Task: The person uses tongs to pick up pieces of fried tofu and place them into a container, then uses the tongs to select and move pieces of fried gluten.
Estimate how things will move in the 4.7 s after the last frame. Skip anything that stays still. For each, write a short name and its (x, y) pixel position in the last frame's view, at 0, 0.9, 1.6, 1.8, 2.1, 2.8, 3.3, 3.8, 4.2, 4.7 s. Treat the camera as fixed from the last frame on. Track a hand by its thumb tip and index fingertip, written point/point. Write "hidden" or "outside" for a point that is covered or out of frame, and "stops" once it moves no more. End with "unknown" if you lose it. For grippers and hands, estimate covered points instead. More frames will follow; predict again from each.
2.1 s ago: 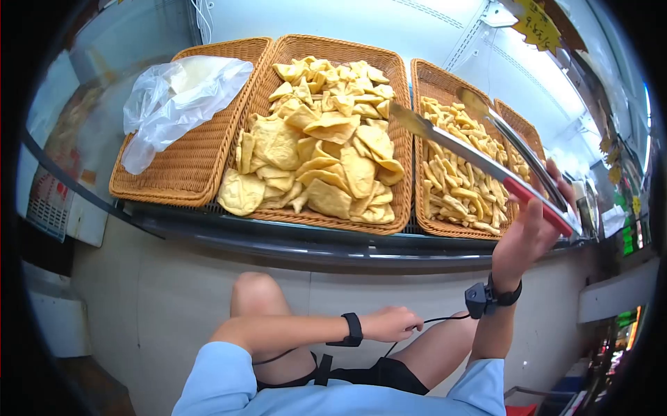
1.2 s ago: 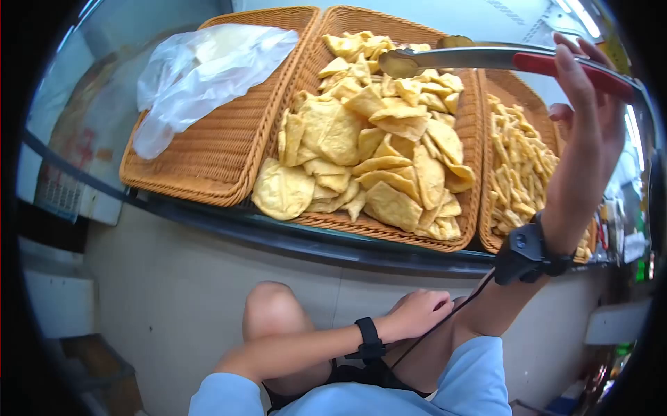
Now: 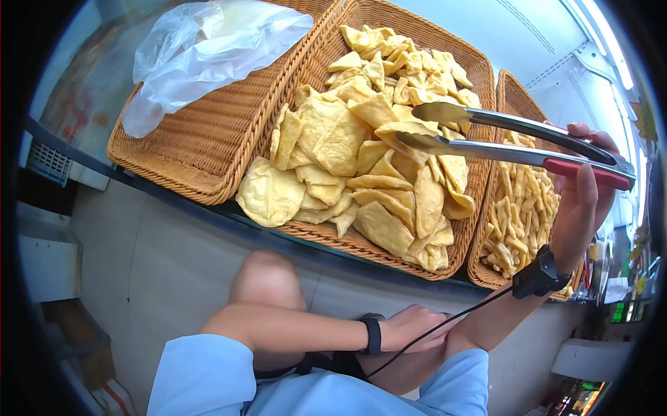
metal tongs with red grips: (521, 141) (562, 196) (561, 214) (553, 209) (565, 177) (533, 161) (523, 158) (557, 163) (552, 237) (559, 217)
folded fried tofu slice: (409, 138) (466, 181) (461, 200) (444, 209) stops
flat oval fried tofu slice: (406, 114) (406, 114) (406, 114) (406, 114) (406, 114) (406, 114) (412, 122) (437, 105) (449, 163) (445, 183)
left hand: (443, 336)/(456, 320) (445, 337)/(439, 330) (444, 337)/(438, 331) (444, 337)/(438, 331) (443, 336)/(438, 329) (441, 337)/(456, 315) (441, 336)/(457, 312) (441, 337)/(441, 326) (441, 338)/(437, 329) (439, 335)/(448, 319)
right hand: (585, 162)/(588, 125) (620, 215)/(630, 190) (617, 235)/(632, 205) (601, 223)/(616, 186) (632, 228)/(643, 191) (552, 186)/(582, 134) (522, 176)/(558, 138) (595, 207)/(624, 176) (582, 311)/(628, 258) unknown

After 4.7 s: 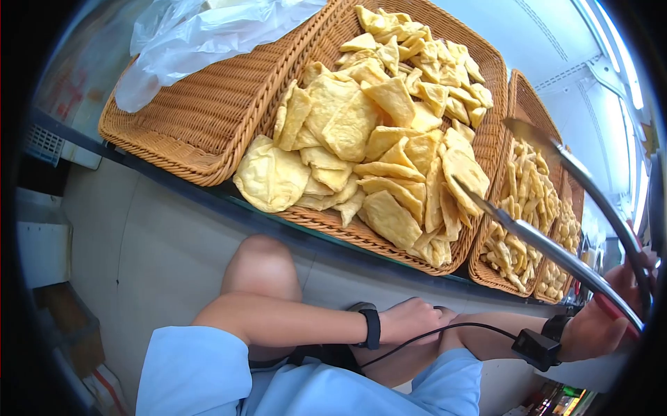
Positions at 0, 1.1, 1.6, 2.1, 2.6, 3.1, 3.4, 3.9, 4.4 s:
metal tongs with red grips: (568, 224) (530, 127) (472, 137) (387, 252) (364, 277) (313, 294) (313, 288) (456, 195) (445, 169)
thick rectangular fried tofu slice: (392, 100) (389, 62) (360, 91) stops
round pale fried tofu slice: (271, 175) (271, 175) (271, 175) (271, 175) (271, 175) (262, 169) (269, 166) (291, 148) (303, 159)
left hand: (435, 331)/(445, 315) (436, 333)/(435, 321) (432, 335)/(430, 324) (437, 333)/(440, 319) (439, 342)/(444, 328) (438, 337)/(442, 322) stops

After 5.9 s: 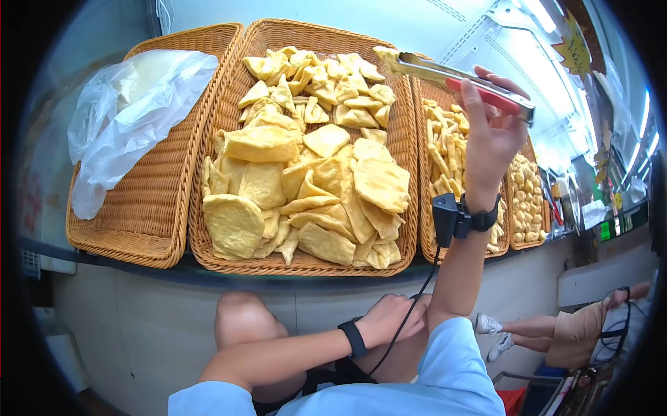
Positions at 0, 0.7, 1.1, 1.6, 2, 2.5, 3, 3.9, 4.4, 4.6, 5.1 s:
metal tongs with red grips: (461, 82) (453, 99) (452, 89) (460, 80) (473, 110) (458, 109) (449, 74) (436, 107) (428, 105) (433, 103) (434, 71)
small fried gluten triangle: (387, 56) (373, 73) stops
left hand: (420, 317)/(416, 309) (423, 318)/(419, 311) (420, 316)/(414, 310) (420, 315)/(415, 309) (422, 319)/(421, 310) (422, 321)/(422, 309) (416, 318)/(418, 301) (418, 320)/(424, 299) (416, 319)/(414, 308) (417, 317)/(417, 303) (421, 322)/(406, 319)
right hand: (467, 84)/(492, 75) (465, 97)/(489, 82) (474, 84)/(491, 81) (481, 88)/(509, 79) (501, 108)/(525, 96) (474, 94)/(492, 93) (458, 85)/(489, 70) (443, 117)/(464, 87) (431, 116)/(451, 88) (450, 110)/(472, 85) (430, 83)/(462, 55)

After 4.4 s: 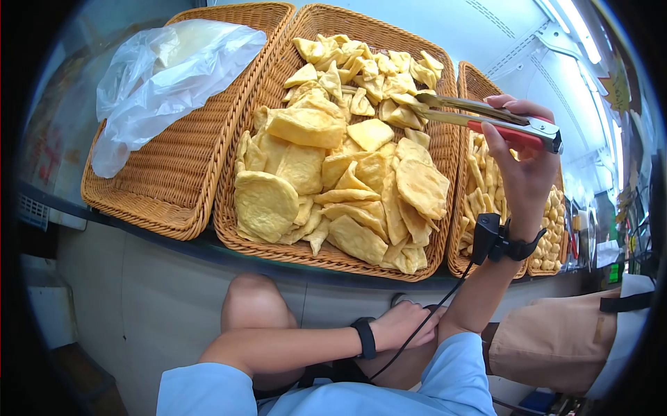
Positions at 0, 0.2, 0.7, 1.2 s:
metal tongs with red grips: (485, 115) (489, 115) (495, 83) (510, 136)
left hand: (428, 329)/(428, 318) (429, 327)/(432, 313) (432, 333)/(418, 328) (433, 335)/(429, 327)
right hand: (486, 127)/(508, 103) (504, 125)/(528, 104) (490, 94)/(523, 73) (518, 129)/(541, 119)

